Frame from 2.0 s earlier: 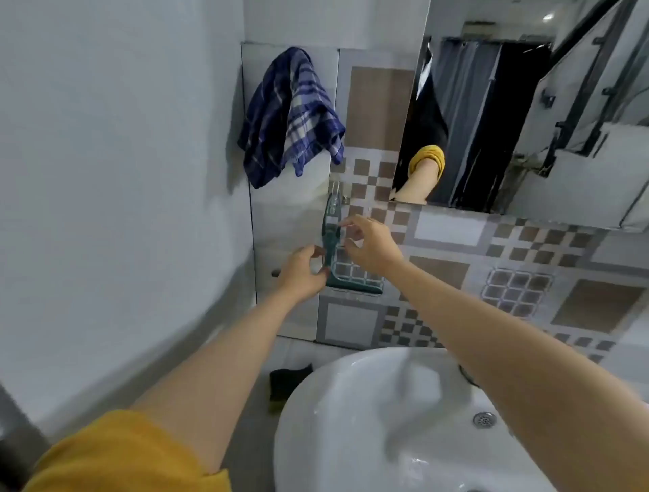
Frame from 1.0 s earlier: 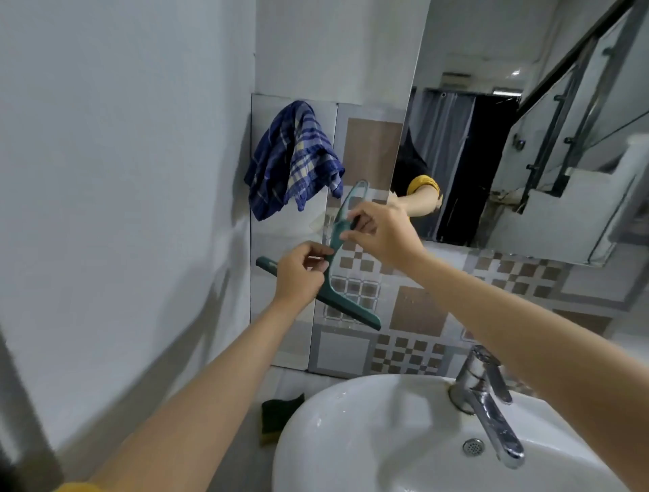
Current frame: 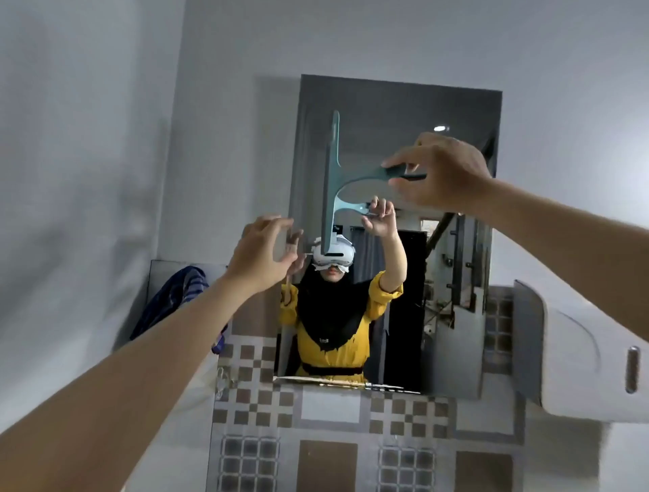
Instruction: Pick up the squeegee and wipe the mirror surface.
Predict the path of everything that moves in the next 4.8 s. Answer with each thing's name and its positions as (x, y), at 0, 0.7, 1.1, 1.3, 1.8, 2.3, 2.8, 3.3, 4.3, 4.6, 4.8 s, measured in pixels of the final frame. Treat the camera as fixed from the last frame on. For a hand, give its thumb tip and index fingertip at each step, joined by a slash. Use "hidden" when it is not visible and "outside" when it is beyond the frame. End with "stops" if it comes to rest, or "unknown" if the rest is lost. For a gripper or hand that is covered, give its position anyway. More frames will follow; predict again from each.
teal squeegee: (350, 177) (316, 121) (344, 127) (367, 131) (449, 125) (487, 150) (448, 179) (348, 182) (405, 202) (449, 211) (451, 215)
left hand: (295, 255)/(288, 221) (291, 260)/(292, 204) (290, 259)/(292, 203) (290, 259)/(293, 203) (289, 260)/(293, 203) (285, 258)/(291, 203) (288, 260)/(291, 203) (291, 258)/(291, 203) (298, 306)/(292, 234) stops
right hand: (393, 177)/(384, 163) (345, 114)/(339, 105) (376, 127)/(370, 116) (401, 132)/(395, 121) (482, 134)/(479, 124) (501, 167)/(507, 168) (435, 186)/(446, 190) (335, 192)/(347, 197) (426, 232)/(429, 220) (469, 242)/(473, 234) (470, 246)/(476, 239)

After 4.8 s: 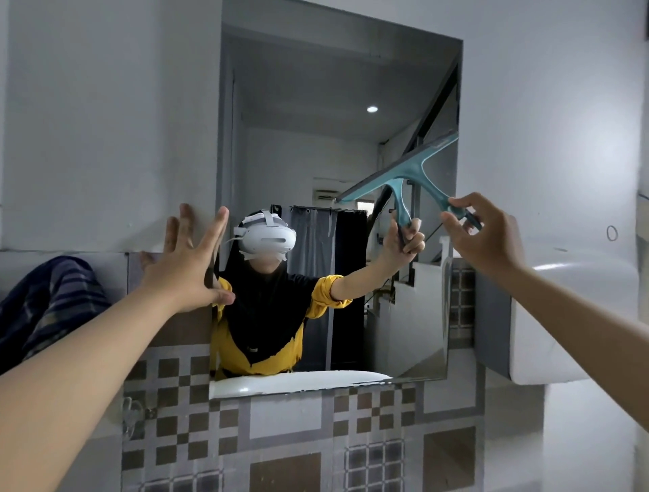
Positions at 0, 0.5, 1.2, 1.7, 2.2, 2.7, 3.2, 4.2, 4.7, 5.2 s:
teal squeegee: (420, 178) (425, 197) (297, 195) (268, 198) (326, 210) (396, 226) (418, 253) (277, 263) (299, 264) (360, 272)
left hand: (240, 301)/(224, 205) (239, 299)/(223, 204) (219, 334)/(209, 250) (220, 335)/(209, 253) (220, 337)/(214, 255) (220, 339)/(216, 257) (220, 341)/(217, 255) (224, 368)/(211, 282) (224, 366)/(209, 289) (219, 367)/(208, 296)
right hand: (442, 213)/(448, 205) (426, 223)/(433, 225) (271, 214)/(288, 224) (259, 242)/(276, 220) (343, 260)/(347, 227) (418, 270)/(418, 242) (421, 293)/(424, 274) (259, 305)/(276, 287) (317, 310)/(320, 282) (384, 316)/(382, 289)

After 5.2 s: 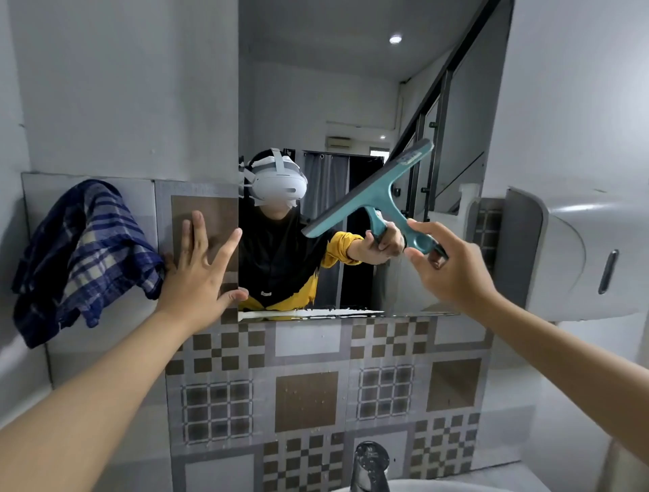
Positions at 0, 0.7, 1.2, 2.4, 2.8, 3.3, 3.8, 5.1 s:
teal squeegee: (386, 206) (440, 240) (380, 245) (323, 244) (381, 257) (426, 286) (421, 307) (300, 330)
left hand: (248, 293)/(235, 226) (246, 294)/(234, 229) (247, 308)/(237, 247) (240, 314)/(233, 268) (240, 315)/(233, 267) (241, 316)/(232, 267) (239, 316)/(232, 268) (225, 333)/(222, 268)
right hand: (408, 251)/(408, 223) (437, 279)/(444, 267) (359, 258)/(369, 256) (341, 299)/(346, 266) (408, 309)/(409, 279) (438, 341)/(441, 319) (416, 354)/(424, 341) (279, 375)/(286, 363)

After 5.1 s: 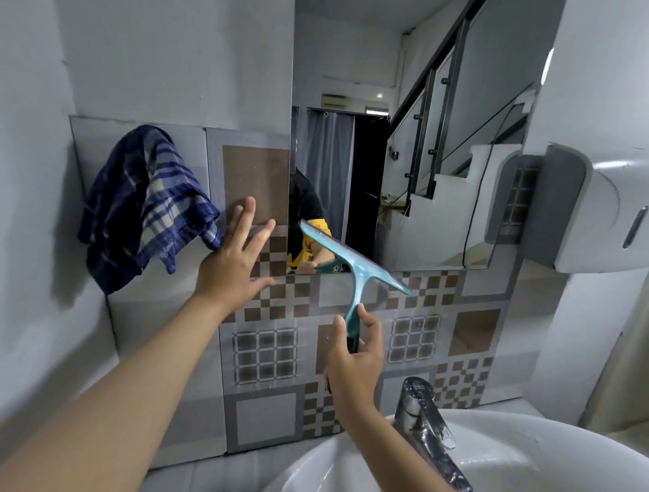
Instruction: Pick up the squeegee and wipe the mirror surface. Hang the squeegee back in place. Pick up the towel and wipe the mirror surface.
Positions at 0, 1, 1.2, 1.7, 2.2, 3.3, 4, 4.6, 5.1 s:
teal squeegee: (361, 278) (329, 354) (313, 393) (274, 394) (221, 361) (227, 354) stops
blue plaid towel: (147, 203) (147, 203) (147, 203) (147, 203) (147, 203) (147, 203) (165, 189) (288, 275) (338, 330)
left hand: (274, 285)/(270, 221) (334, 332)/(339, 298) (340, 398)/(351, 391) (292, 399)/(309, 379) (218, 347)/(213, 308) (169, 299)/(150, 279) (131, 214)/(150, 191) (160, 227)/(233, 214) (377, 252)/(367, 229)
right hand: (336, 319)/(346, 308) (349, 415)/(354, 393) (350, 448)/(353, 415) (356, 359)/(360, 310) (225, 278)/(234, 254) (216, 219)/(218, 207) (145, 123)/(122, 112) (285, 206)/(273, 199) (402, 305)/(389, 250)

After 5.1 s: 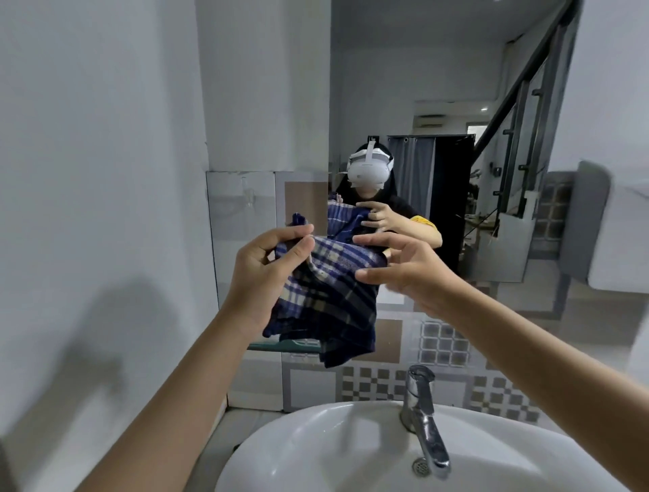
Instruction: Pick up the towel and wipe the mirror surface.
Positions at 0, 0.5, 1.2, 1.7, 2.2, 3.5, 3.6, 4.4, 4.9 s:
blue plaid towel: (327, 296) (437, 292) (495, 283) (519, 238) (555, 32) outside outside (418, 8) (532, 15)
left hand: (314, 239)/(316, 228) (403, 214)/(409, 209) (440, 227)/(465, 214) (451, 195)/(470, 179) (418, 108)/(392, 70) (351, 161)/(338, 73) (349, 160)/(337, 73) (351, 161)/(338, 77) (352, 162)/(343, 76)
right hand: (357, 279)/(352, 245) (455, 271)/(446, 258) (529, 252)/(529, 239) (563, 214)/(559, 192) (552, 8)/outside outside outside (393, 35)/outside (495, 32)/outside

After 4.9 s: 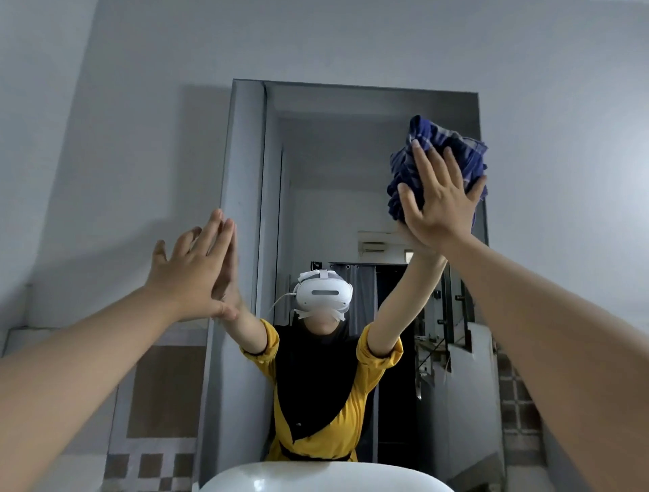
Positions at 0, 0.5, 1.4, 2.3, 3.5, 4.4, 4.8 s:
blue plaid towel: (438, 170) (407, 234) (254, 228) (451, 244) (244, 273) (449, 310) (437, 349)
left hand: (244, 318)/(230, 213) (241, 317)/(229, 216) (225, 339)/(215, 288) (221, 340)/(210, 289) (211, 399)/(202, 340) (212, 398)/(208, 340) (207, 401)/(204, 345)
right hand: (404, 182)/(417, 141) (366, 229)/(400, 199) (233, 265)/(218, 228) (423, 256)/(442, 216) (216, 307)/(212, 266) (421, 325)/(435, 284) (402, 359)/(424, 322)

